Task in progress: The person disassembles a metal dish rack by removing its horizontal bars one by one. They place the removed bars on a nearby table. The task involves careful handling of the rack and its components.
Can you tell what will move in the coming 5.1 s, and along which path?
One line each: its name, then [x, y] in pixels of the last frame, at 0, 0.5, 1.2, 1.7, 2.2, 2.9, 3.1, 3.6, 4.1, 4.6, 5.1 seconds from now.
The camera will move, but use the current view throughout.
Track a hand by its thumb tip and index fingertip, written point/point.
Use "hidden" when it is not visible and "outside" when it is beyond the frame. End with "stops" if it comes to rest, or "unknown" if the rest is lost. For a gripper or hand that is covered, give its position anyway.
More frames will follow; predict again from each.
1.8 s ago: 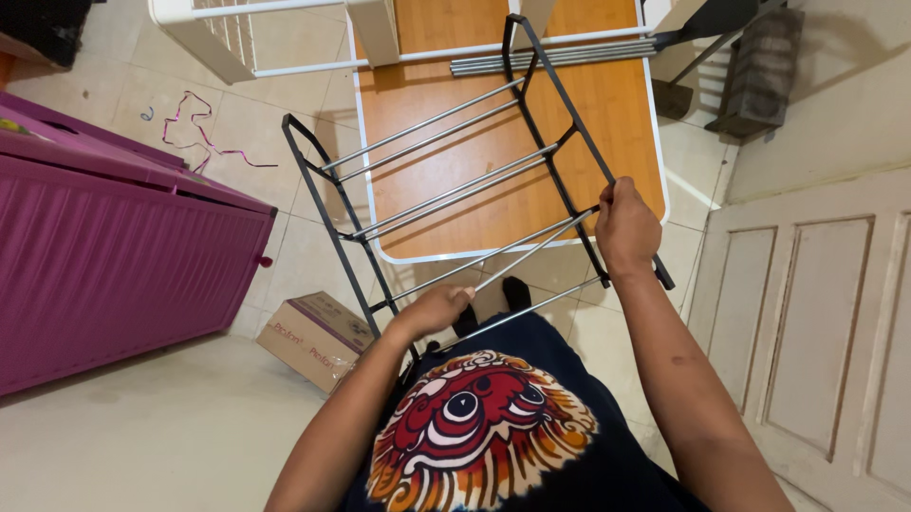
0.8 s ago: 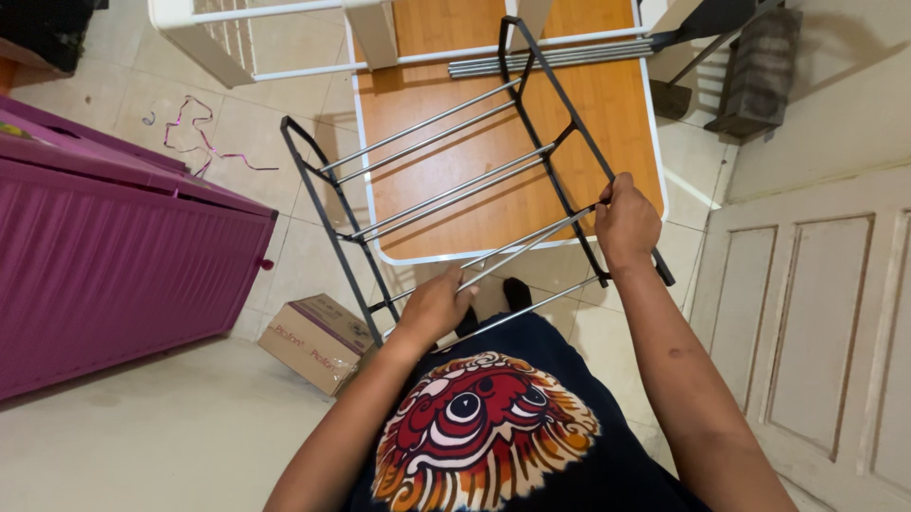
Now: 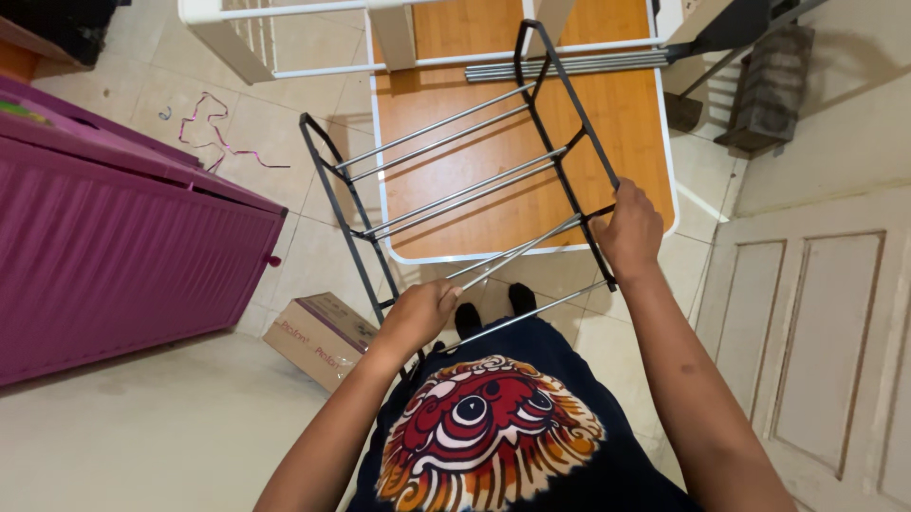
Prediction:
silver metal rod: [491, 270] [494, 294] [773, 321] [886, 290] [875, 178] [742, 70] [723, 66] [660, 71] [650, 58] [654, 56] [625, 75]
left hand: [460, 290]/[451, 301] [451, 316]/[445, 320] [723, 328]/[719, 319] [865, 300]/[877, 284] [831, 189]/[844, 179] [758, 76]/[759, 65] [729, 60]/[717, 48] [655, 75]/[652, 82] [636, 57]/[641, 68] [626, 62]/[631, 71] [602, 69]/[597, 78]
right hand: [598, 215]/[616, 183] [559, 279]/[551, 263] [829, 317]/[837, 307] outside [910, 204]/outside [809, 93]/[783, 91] [789, 82]/[765, 80] [731, 64]/[709, 65] [728, 71]/[708, 71] [727, 56]/[708, 60] [697, 75]/[681, 87]

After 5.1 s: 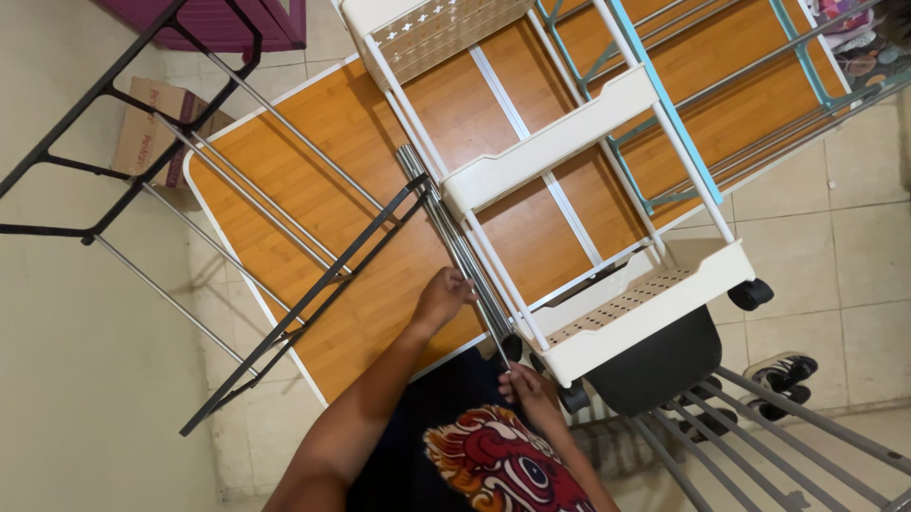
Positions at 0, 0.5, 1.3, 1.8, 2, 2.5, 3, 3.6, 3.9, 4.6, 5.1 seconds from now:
silver metal rod: [477, 303] [458, 246] stops
left hand: [471, 278]/[467, 278] [466, 298]/[473, 287] [453, 297]/[463, 287] [435, 359]/[445, 353] [430, 394]/[438, 385] [344, 473]/[354, 457] outside/[183, 496] [17, 497]/[45, 475] outside/[9, 414] outside/[16, 269] [171, 178]/[187, 141]
right hand: [512, 372]/[506, 362] [510, 356]/[510, 337] [499, 368]/[497, 347] [484, 396]/[478, 369] [480, 416]/[473, 388] [424, 469]/[416, 443] [245, 510]/[242, 490] [112, 454]/[115, 434] [100, 386]/[102, 367] [62, 290]/[76, 269] [160, 175]/[173, 142]

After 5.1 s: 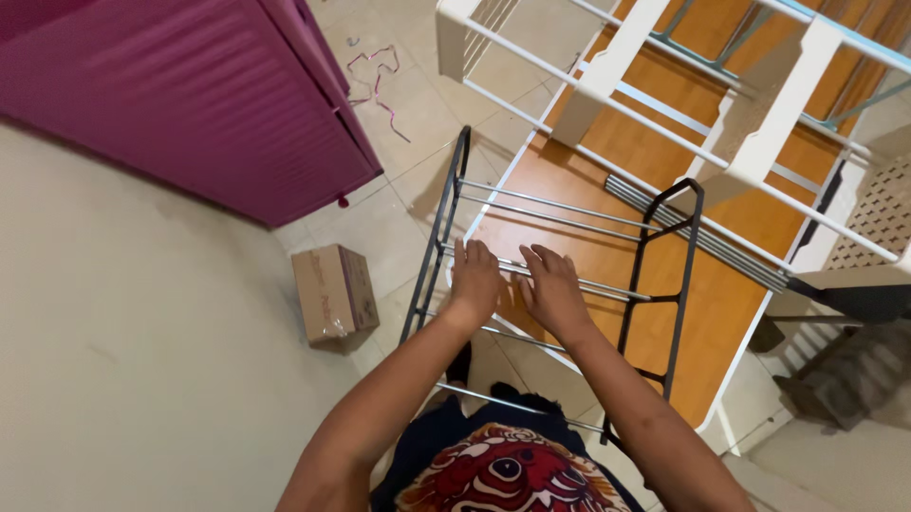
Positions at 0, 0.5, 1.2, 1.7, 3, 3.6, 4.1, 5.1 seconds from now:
black metal rack frame: [548, 302] [543, 309] [534, 305] [536, 313] [529, 309] [530, 308] [531, 299] [526, 306]
silver metal rod: [548, 276] [547, 285] [534, 280] [543, 289] [540, 284] [539, 288] [531, 298] [532, 302]
left hand: [487, 290]/[484, 256] [412, 279]/[412, 270] [422, 276]/[423, 274] [428, 283]/[428, 280] [428, 270]/[428, 254] [452, 268]/[452, 268] [491, 295]/[484, 287] [512, 297]/[502, 293]
right hand: [519, 281]/[521, 249] [506, 272]/[512, 276] [478, 273]/[480, 264] [480, 269]/[487, 278] [484, 273]/[488, 269] [491, 270]/[491, 269] [603, 297]/[628, 274] [669, 309]/[672, 316]

